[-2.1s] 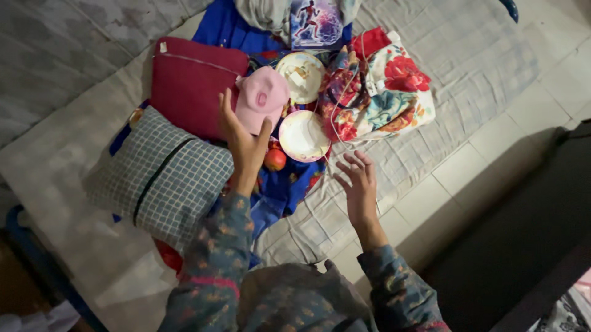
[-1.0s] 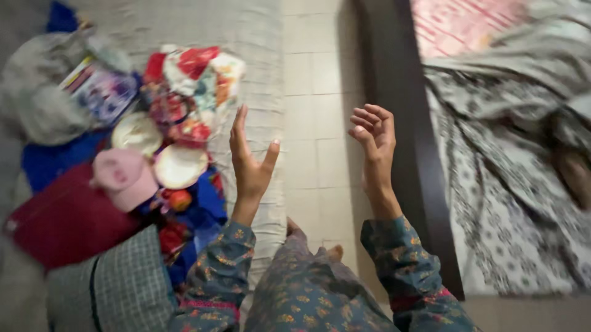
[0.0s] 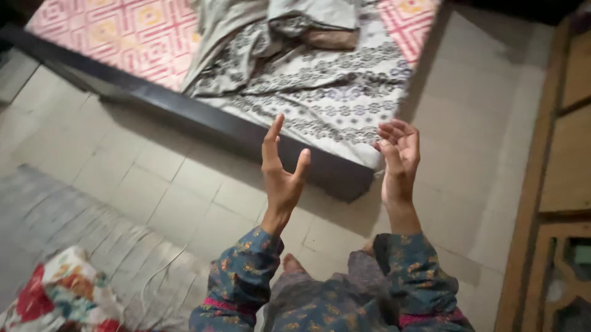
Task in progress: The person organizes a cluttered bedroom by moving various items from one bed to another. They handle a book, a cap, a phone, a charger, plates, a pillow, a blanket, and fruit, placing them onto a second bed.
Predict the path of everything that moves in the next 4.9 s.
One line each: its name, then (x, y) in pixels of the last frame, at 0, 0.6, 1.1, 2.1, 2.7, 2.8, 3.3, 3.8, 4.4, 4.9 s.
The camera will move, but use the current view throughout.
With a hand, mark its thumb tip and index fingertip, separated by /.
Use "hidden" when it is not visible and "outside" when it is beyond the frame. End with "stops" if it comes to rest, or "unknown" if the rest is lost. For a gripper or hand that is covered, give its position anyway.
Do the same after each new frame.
left hand: (306, 150)/(279, 116) (437, 91)/(418, 59) (453, 4)/outside outside outside outside outside outside outside outside
right hand: (384, 143)/(393, 124) (515, 97)/(520, 83) outside outside outside outside outside outside outside outside

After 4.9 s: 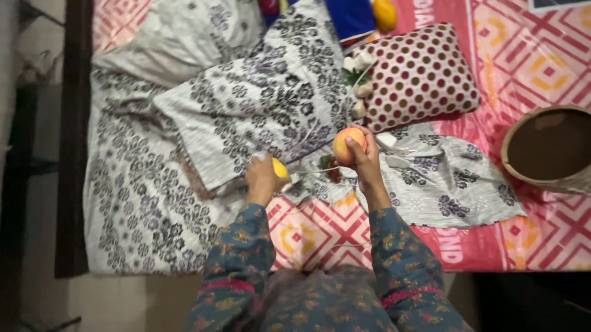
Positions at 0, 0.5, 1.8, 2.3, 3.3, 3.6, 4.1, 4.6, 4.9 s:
yellow pear: (278, 170) (189, 215) outside outside outside outside outside outside outside
orange-pink peach: (349, 145) (263, 187) outside outside outside outside outside outside outside
left hand: (290, 180)/(270, 158) (159, 227)/(183, 206) outside outside outside outside outside outside outside
right hand: (350, 139)/(351, 128) (256, 184)/(252, 176) outside outside outside outside outside outside outside

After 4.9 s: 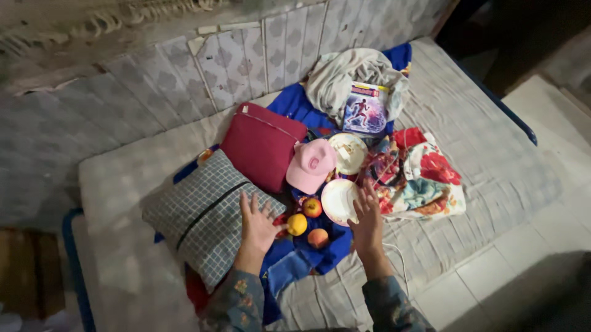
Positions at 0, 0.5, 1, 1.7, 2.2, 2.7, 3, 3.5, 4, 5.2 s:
left hand: (239, 198)/(255, 192) (241, 210)/(259, 199) (311, 228)/(326, 216) outside outside outside outside unknown
right hand: (372, 200)/(369, 185) (378, 230)/(377, 207) outside/(453, 295) outside outside unknown

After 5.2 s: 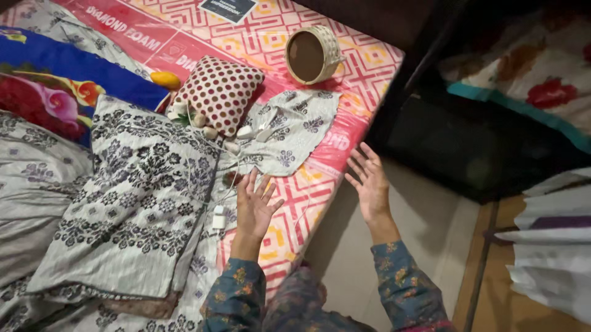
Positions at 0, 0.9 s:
left hand: (245, 180)/(255, 170) (251, 103)/(254, 102)
right hand: (371, 162)/(363, 144) (314, 49)/(342, 15)

